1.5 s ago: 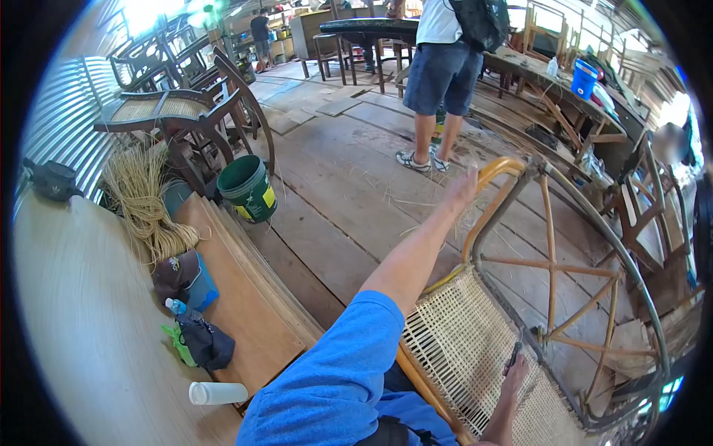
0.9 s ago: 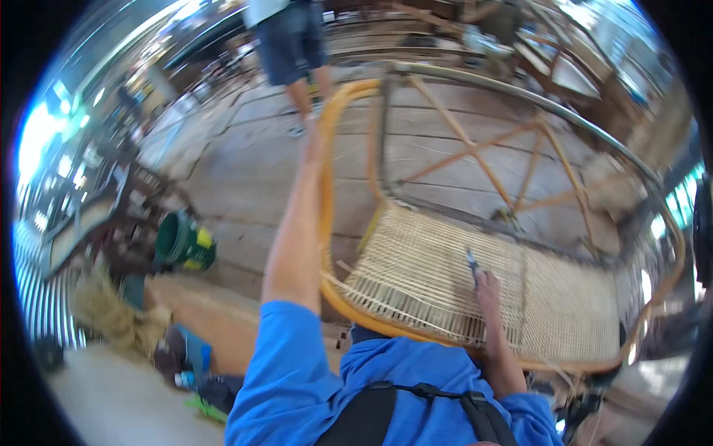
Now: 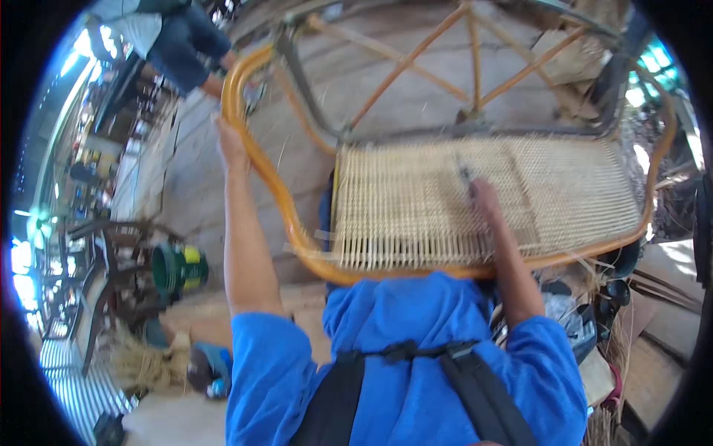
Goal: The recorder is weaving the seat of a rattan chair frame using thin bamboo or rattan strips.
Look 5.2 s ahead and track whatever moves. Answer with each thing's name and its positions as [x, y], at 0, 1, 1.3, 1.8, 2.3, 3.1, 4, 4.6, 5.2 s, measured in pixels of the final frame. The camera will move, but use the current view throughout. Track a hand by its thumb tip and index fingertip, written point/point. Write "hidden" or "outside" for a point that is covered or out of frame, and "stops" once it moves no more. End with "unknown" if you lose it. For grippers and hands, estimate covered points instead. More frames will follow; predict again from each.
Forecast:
wooden chair frame with woven rattan panel: [468, 184] [453, 195] stops
small knife with dark handle: [467, 181] [317, 239] [373, 239] [481, 248] [455, 238] [474, 226] [489, 214] [445, 239] [338, 295]
thin rattan strip: hidden hidden [356, 224] [348, 248] [347, 247] [346, 248] [341, 251] [350, 248] [341, 251]
left hand: [219, 115]/[238, 117] [313, 218]/[322, 220] [370, 225]/[389, 222] [405, 241]/[390, 243] [404, 238]/[390, 245] [401, 237]/[389, 245] [397, 236]/[385, 244] [405, 242]/[404, 239] [317, 272]/[336, 270]
right hand: [467, 189]/[471, 189] [378, 249]/[380, 243] [397, 251]/[387, 251] [492, 244]/[497, 243] [464, 226]/[468, 233] [484, 218]/[483, 221] [501, 218]/[505, 221] [453, 246]/[455, 239] [384, 239]/[384, 233]

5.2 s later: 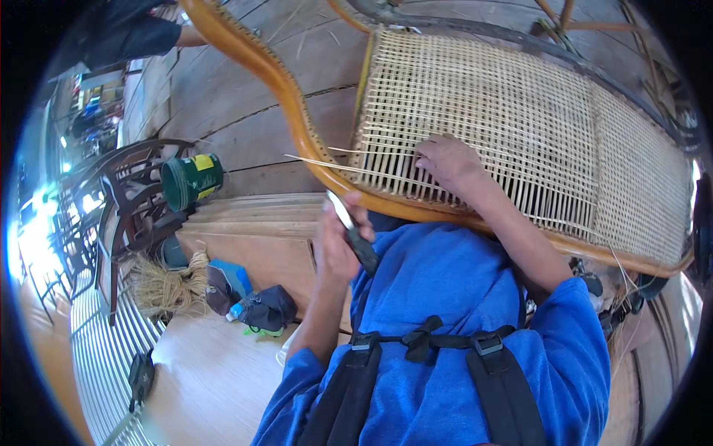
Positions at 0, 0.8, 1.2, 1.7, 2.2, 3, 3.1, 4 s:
small knife with dark handle: [353, 234] [397, 174] [411, 179] [408, 185] [399, 184] [391, 183] [386, 181] [381, 179]
thin rattan strip: [362, 171] [380, 172] stops
left hand: [327, 203]/[353, 200] [434, 167]/[432, 165] [450, 181]/[425, 175] [445, 180]/[421, 181] [444, 181]/[415, 178] [429, 179]/[409, 181] [419, 176]/[405, 178] [433, 183]/[398, 178]
right hand: [420, 161]/[421, 153] [481, 168]/[484, 167] [478, 174]/[483, 175] [474, 173]/[480, 174] [474, 178]/[479, 179] [461, 173]/[471, 172] [465, 174]/[472, 174] [471, 176]/[480, 180]

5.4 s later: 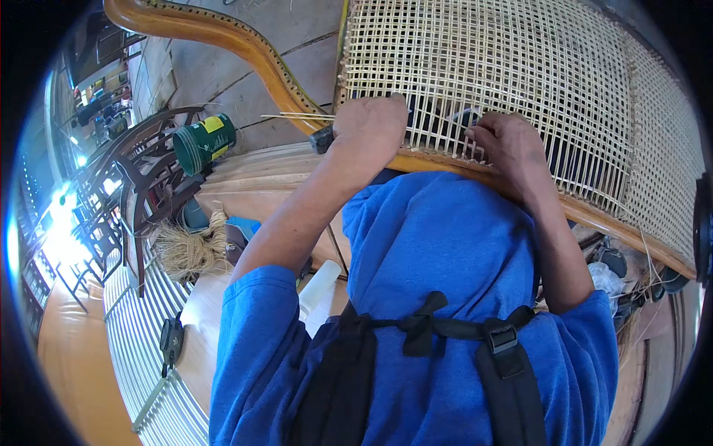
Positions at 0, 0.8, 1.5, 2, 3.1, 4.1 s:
small knife with dark handle: [359, 124] [357, 123] [355, 124] [347, 119] [332, 121] [340, 122]
left hand: [404, 113]/[388, 116] [408, 116]/[377, 113] [407, 116]/[378, 115] [389, 108]/[372, 112] [366, 108]/[359, 114] [395, 114]/[364, 113]

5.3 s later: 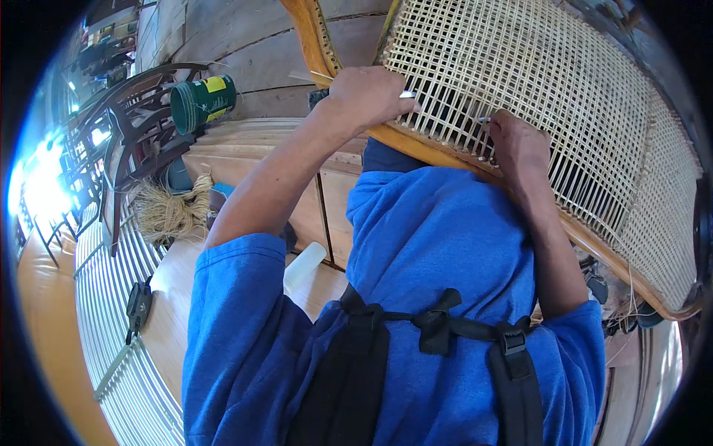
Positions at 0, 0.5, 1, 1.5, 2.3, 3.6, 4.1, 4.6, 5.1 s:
small knife with dark handle: [362, 97] [384, 95] [379, 83] [349, 79] [328, 129] [358, 89] [347, 83] [350, 97] [344, 97]
thin rattan strip: [392, 98] [400, 95] [405, 90] [400, 95] [369, 87] [365, 87] [360, 78] [359, 86] [360, 85]
left hand: [412, 106]/[388, 95] [410, 89]/[419, 78] [397, 84]/[398, 79] [372, 76]/[369, 75] [362, 113]/[359, 114] [404, 97]/[377, 88] [387, 81]/[376, 79] [399, 94]/[374, 88] [390, 93]/[370, 88]
right hand: [490, 126]/[499, 126] [514, 137]/[504, 111] [516, 122]/[513, 112] [508, 113]/[514, 111] [400, 75]/[401, 70] [430, 95]/[444, 92] [423, 83]/[438, 82] [428, 91]/[438, 89] [428, 89]/[437, 84]

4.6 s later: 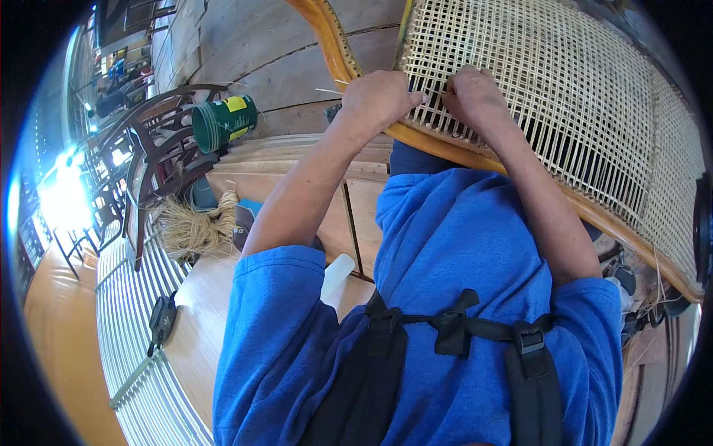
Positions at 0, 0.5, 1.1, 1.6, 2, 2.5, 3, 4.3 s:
small knife with dark handle: [373, 105] [368, 105] [362, 101] [352, 92] [356, 96] [360, 105] [376, 103] [531, 133]
thin rattan strip: [381, 95] [382, 94] [383, 94] [379, 88] [379, 92] [380, 93] [378, 91] [427, 104]
left hand: [420, 100]/[395, 96] [411, 99]/[392, 96] [408, 93]/[386, 92] [395, 84]/[380, 90] [403, 91]/[380, 91] [401, 92]/[378, 96] [395, 88]/[390, 85] [391, 81]/[373, 71]
right hand: [447, 95]/[456, 93] [446, 94]/[455, 89] [447, 93]/[452, 91] [439, 90]/[444, 86] [440, 94]/[447, 86] [444, 92]/[446, 85] [443, 90]/[437, 82] [538, 146]/[541, 135]

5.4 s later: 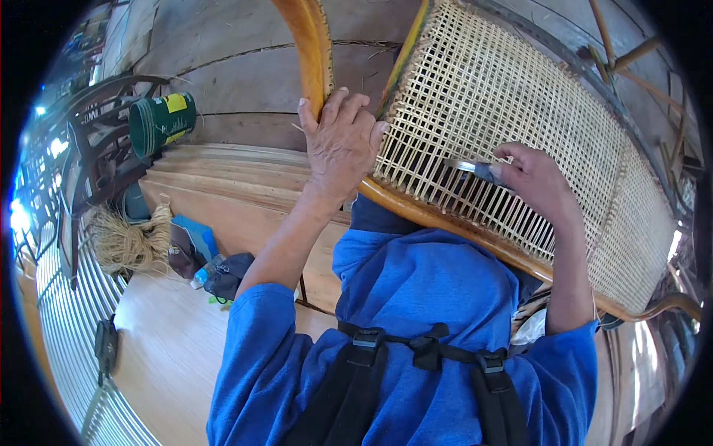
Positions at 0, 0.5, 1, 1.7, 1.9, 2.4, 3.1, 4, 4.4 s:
small knife with dark handle: [481, 171] [461, 163] [448, 161] [533, 197] [532, 188] [500, 184] [523, 203] [581, 219] [563, 258]
thin rattan strip: [392, 151] [392, 151] [392, 151] hidden hidden hidden hidden [376, 161] [373, 161]
left hand: [379, 124]/[370, 122] [378, 126]/[368, 120] [375, 130]/[369, 122] [369, 127]/[366, 125] [367, 123]/[362, 123] [368, 124]/[364, 124] [364, 121]/[360, 117] [477, 187]/[483, 176] [474, 179]/[482, 174]
right hand: [496, 164]/[497, 162] [476, 164]/[481, 158] [462, 166]/[464, 161] [556, 191]/[554, 189] [548, 183]/[548, 187] [520, 184]/[519, 191] [542, 195]/[543, 207] [592, 233]/[582, 224] [576, 265]/[570, 261]

